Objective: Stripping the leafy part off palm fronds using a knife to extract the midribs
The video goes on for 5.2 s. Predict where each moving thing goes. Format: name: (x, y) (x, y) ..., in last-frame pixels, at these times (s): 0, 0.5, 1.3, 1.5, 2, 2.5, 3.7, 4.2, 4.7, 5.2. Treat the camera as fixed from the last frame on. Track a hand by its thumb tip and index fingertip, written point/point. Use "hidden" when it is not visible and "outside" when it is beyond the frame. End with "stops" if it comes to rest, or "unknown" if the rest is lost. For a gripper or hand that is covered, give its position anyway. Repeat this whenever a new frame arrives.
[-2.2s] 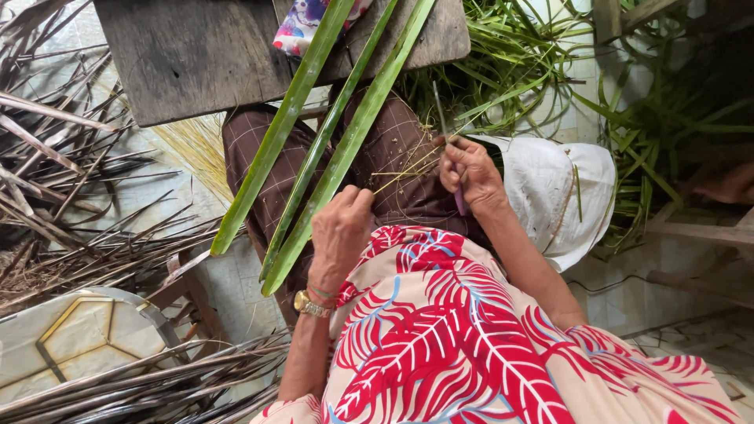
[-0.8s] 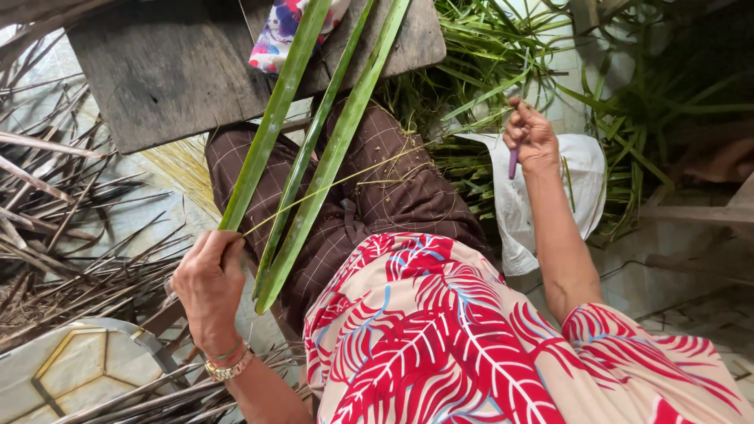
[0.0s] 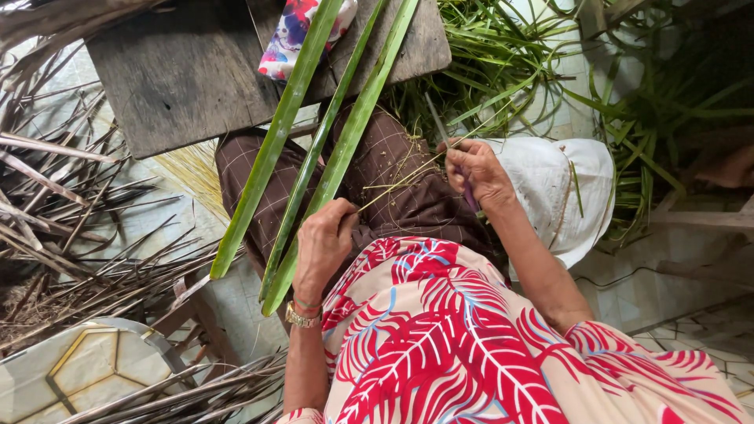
knife with purple handle: (450, 151) (494, 126) (425, 176) (406, 181) (423, 166) (427, 173) (492, 131) (432, 187) (515, 101) (447, 169)
thin yellow-green palm midrib: (430, 159) (394, 177) (276, 146) (316, 192) (352, 199) (370, 203) (385, 211) (394, 189) (389, 197) (399, 191)
left hand: (355, 217)/(355, 215) (306, 229)/(308, 225) (321, 152)/(311, 148) (364, 172)/(357, 168) (410, 192)/(408, 180) (400, 184)/(398, 184) (406, 197)/(410, 197) (412, 180)/(416, 181) (399, 196)/(403, 197) (415, 188)/(420, 187)
right hand: (449, 150)/(445, 144) (491, 118)/(486, 116) (431, 187)/(428, 167) (406, 188)/(393, 165) (422, 167)/(416, 148) (424, 172)/(420, 157) (489, 107)/(481, 99) (427, 178)/(420, 161) (508, 98)/(501, 91) (446, 160)/(436, 150)

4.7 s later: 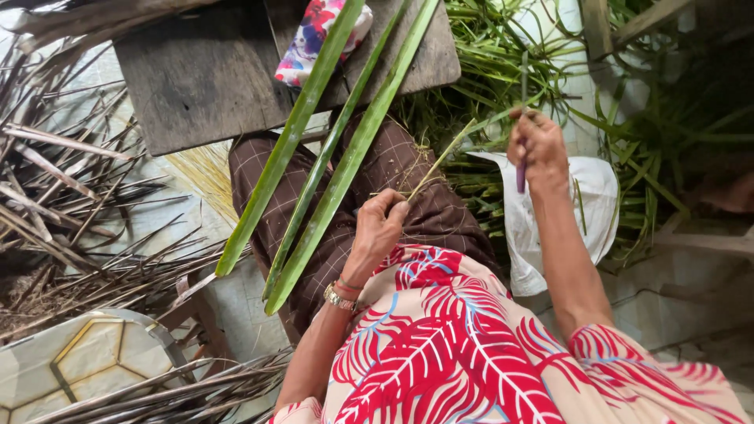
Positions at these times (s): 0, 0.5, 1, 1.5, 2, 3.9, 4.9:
knife with purple handle: (523, 124) (456, 185) (534, 130) (460, 194) (514, 158) (467, 184) (454, 176)
thin yellow-green palm midrib: (398, 208) (409, 204) (397, 212) (414, 206) (387, 201) hidden hidden
long green palm leaflet: (296, 122) (296, 122) (296, 122) (296, 122) (296, 122) (296, 122) (268, 135)
left hand: (408, 208)/(412, 210) (424, 201)/(429, 201) (404, 210)/(408, 214) (423, 208)/(425, 210) (375, 215)/(375, 217) unknown
right hand: (516, 120)/(510, 114) (455, 176)/(446, 166) (529, 121)/(522, 117) (453, 188)/(448, 176) (511, 146)/(505, 143) (455, 160)/(448, 155) (447, 164)/(441, 162)

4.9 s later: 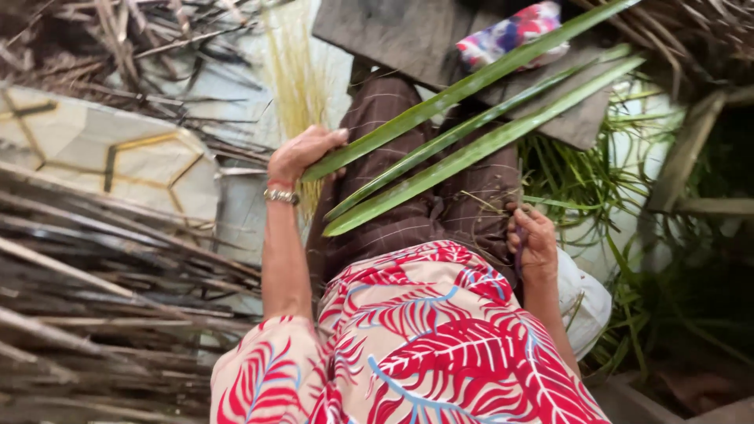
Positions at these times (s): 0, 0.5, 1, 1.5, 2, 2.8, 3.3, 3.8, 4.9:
knife with purple handle: (518, 224) (537, 221) (530, 208) (528, 212) (524, 212) (560, 165) (644, 237) (674, 339) (611, 215)
long green palm leaflet: (471, 85) (574, 77) (640, 123) (594, 138) (580, 138) (577, 149) (577, 199) (534, 167) (567, 165)
left hand: (349, 138)/(344, 162) (418, 162)/(417, 157) (505, 173)/(503, 171) (508, 169)/(509, 174) (500, 171)/(500, 175) (494, 185)/(492, 187) (457, 151)/(456, 161) (466, 121)/(466, 123) (605, 196)/(611, 202)
right hand: (520, 211)/(514, 206) (531, 220)/(535, 215) (525, 225)/(535, 212) (527, 231)/(533, 219) (520, 232)/(525, 220) (554, 183)/(558, 178) (640, 234)/(640, 235) (674, 337)/(671, 337) (596, 200)/(591, 216)

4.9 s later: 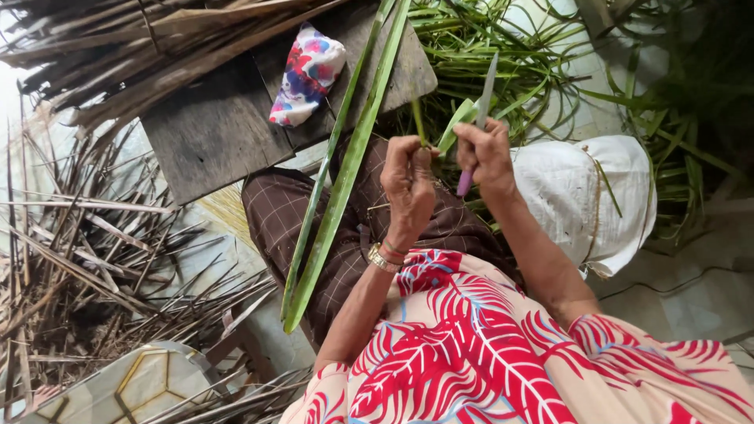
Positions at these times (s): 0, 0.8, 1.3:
knife with purple handle: (479, 124) (443, 168) (438, 185)
long green palm leaflet: (417, 115) (441, 88) (445, 79)
left hand: (422, 147)/(431, 147) (418, 162)/(418, 163) (418, 165)/(421, 166)
right hand: (457, 124)/(466, 140) (447, 171)/(442, 150) (436, 170)/(430, 154)

